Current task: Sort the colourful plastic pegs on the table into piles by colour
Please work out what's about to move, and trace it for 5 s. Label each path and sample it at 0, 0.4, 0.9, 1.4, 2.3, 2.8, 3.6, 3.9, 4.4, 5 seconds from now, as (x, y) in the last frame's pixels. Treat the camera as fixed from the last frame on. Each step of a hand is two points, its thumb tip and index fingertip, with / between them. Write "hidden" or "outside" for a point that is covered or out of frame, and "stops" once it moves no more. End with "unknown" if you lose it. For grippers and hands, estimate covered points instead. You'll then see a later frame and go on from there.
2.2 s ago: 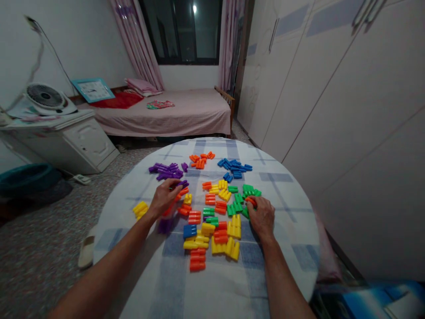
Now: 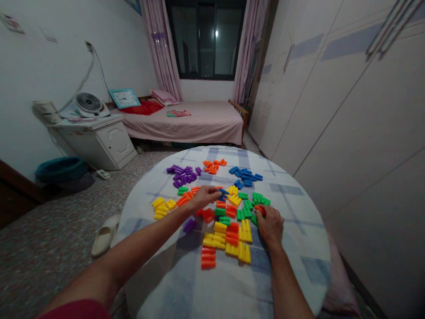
blue peg block: (224, 192) (224, 168) stops
purple peg block: (190, 226) (190, 226) (199, 223) (188, 186) (192, 184) (192, 181) (265, 195) (277, 203) stops
green peg block: (183, 191) (183, 191) (183, 191) (183, 191) (187, 186) (189, 184) (261, 196) stops
left hand: (223, 193)/(222, 197) (205, 199)/(207, 194) (198, 228)/(201, 224) (182, 193)/(188, 185) (193, 193)/(196, 182) (193, 188)/(194, 180) (265, 199)/(264, 190) (263, 200)/(265, 192) (197, 215)/(198, 195) (192, 206)/(198, 195)
right hand: (259, 210)/(258, 208) (259, 210)/(257, 207) (259, 211)/(257, 208) (259, 211)/(257, 208) (258, 211)/(257, 208) (259, 211)/(256, 208) (268, 207)/(273, 199) (266, 209)/(272, 198) (262, 208)/(268, 200) (263, 210)/(265, 204)

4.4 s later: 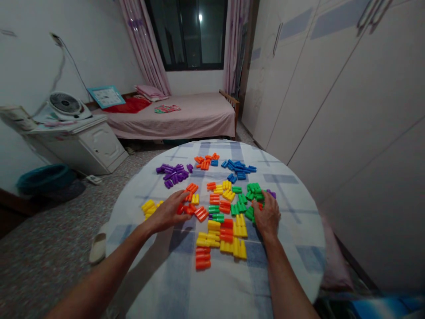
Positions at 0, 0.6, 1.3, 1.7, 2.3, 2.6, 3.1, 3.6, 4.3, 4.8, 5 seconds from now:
blue peg block: (214, 163) (214, 163) (214, 163) (214, 163) (214, 163) (214, 163) (214, 163) (215, 161) (222, 163) (225, 164) (226, 164)
bunch of orange peg blocks: (181, 205) (183, 200) (183, 193) (188, 192) (189, 191) (183, 190) (197, 162) stops
left hand: (190, 214)/(190, 194) (185, 206)/(190, 194) (188, 194)/(187, 191) (190, 194)/(189, 193) (191, 193)/(192, 193) (191, 187)/(191, 191) (200, 157)/(198, 156) (216, 166)/(216, 160) (223, 168)/(223, 164) (230, 177)/(227, 165) (230, 173)/(226, 163)
right hand: (257, 201)/(262, 192) (258, 203)/(260, 196) (257, 203)/(258, 197) stops

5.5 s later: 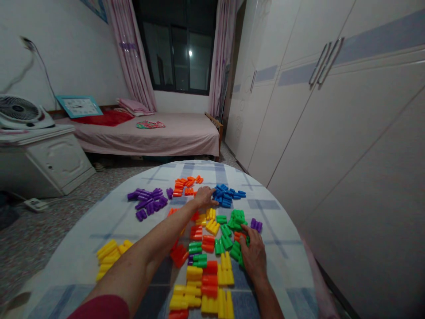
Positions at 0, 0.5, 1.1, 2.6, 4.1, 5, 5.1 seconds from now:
orange peg block: (171, 241) (171, 241) (171, 241) (174, 211) (191, 204) stops
bunch of orange peg blocks: (197, 233) (197, 233) (197, 233) (197, 233) (198, 230) (187, 186) (187, 190)
left hand: (218, 203)/(215, 192) (184, 202)/(186, 197) (166, 221)/(174, 216) (178, 219)/(177, 209) (196, 239)/(205, 224) (194, 191)/(193, 183) (193, 197)/(192, 188)

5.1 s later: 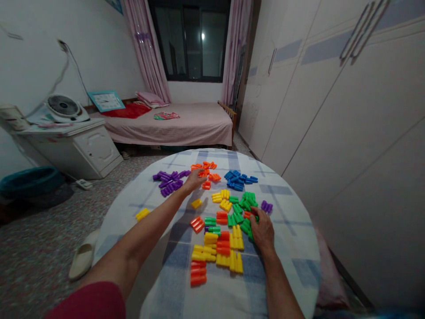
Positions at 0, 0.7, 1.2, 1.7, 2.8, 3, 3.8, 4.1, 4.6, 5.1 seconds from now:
orange three-peg block: (197, 224) (198, 221) (224, 219) (206, 186) hidden hidden hidden hidden hidden hidden
orange peg block: (222, 218) (222, 218) (225, 219) (207, 185) hidden hidden hidden hidden hidden hidden
small orange peg block: (248, 214) (248, 214) (248, 214) (248, 214) (248, 214) (248, 214) (247, 214) (245, 211) (217, 238) (215, 236)
orange peg block: (223, 248) (223, 248) (223, 248) (223, 248) (223, 248) (223, 248) (223, 248) (223, 248) (223, 242) (223, 237)
left hand: (208, 179)/(207, 171) (202, 223)/(206, 217) (226, 225)/(232, 215) (213, 189)/(212, 187) (188, 214)/(192, 208) stops
right hand: (253, 215)/(250, 209) (253, 215)/(250, 209) (252, 215)/(249, 209) (251, 214)/(249, 210) (264, 211)/(262, 207) (254, 215)/(256, 209) (246, 216)/(249, 213) (246, 212)/(246, 212) (221, 247)/(220, 229) (224, 239)/(222, 231)

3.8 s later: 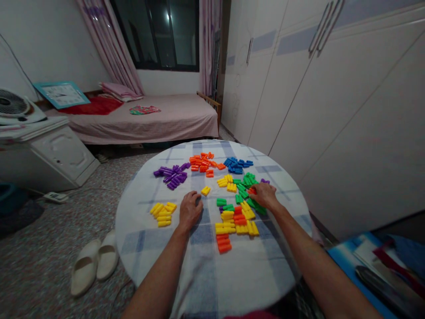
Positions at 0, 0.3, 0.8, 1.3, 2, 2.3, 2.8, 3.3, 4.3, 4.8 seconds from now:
small orange peg block: (252, 191) (255, 187) (238, 211) (237, 209) (256, 203) (205, 230) (201, 247) stops
orange peg block: (240, 219) (240, 219) (239, 216) (237, 213) (248, 211) (249, 211) (241, 215) (232, 219) (209, 228) (209, 228)
right hand: (250, 193)/(252, 191) (252, 189)/(252, 189) (237, 221)/(232, 208) (239, 214)/(235, 208) (253, 206)/(250, 200) (209, 235)/(202, 229) (240, 214)/(237, 204) (229, 222)/(226, 210) (228, 245)/(218, 232) (221, 227)/(218, 213)

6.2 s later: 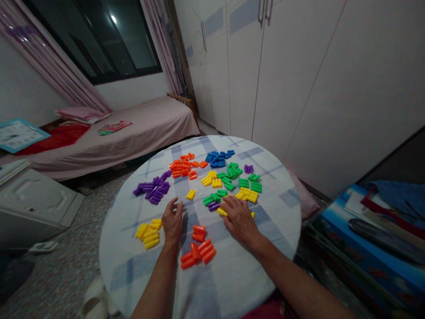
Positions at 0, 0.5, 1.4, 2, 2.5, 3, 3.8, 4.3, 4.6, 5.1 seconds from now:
bunch of yellow peg blocks: (212, 180) (212, 180) (212, 180) (211, 183) (209, 178) (251, 196) (243, 197) stops
small yellow peg block: (191, 194) (191, 194) (191, 194) (191, 194) (191, 194) (191, 194) (192, 196) (230, 200) (235, 204) (232, 204)
left hand: (182, 203)/(178, 198) (187, 208)/(185, 204) (209, 185)/(206, 174) (215, 187)/(212, 177) (212, 181)/(215, 174) (256, 210)/(259, 199) (196, 196)/(197, 192) (232, 202)/(236, 197) (240, 206)/(245, 197) (215, 208)/(213, 198)
right hand: (225, 215)/(219, 207) (224, 216)/(219, 206) (259, 184)/(259, 178) stops

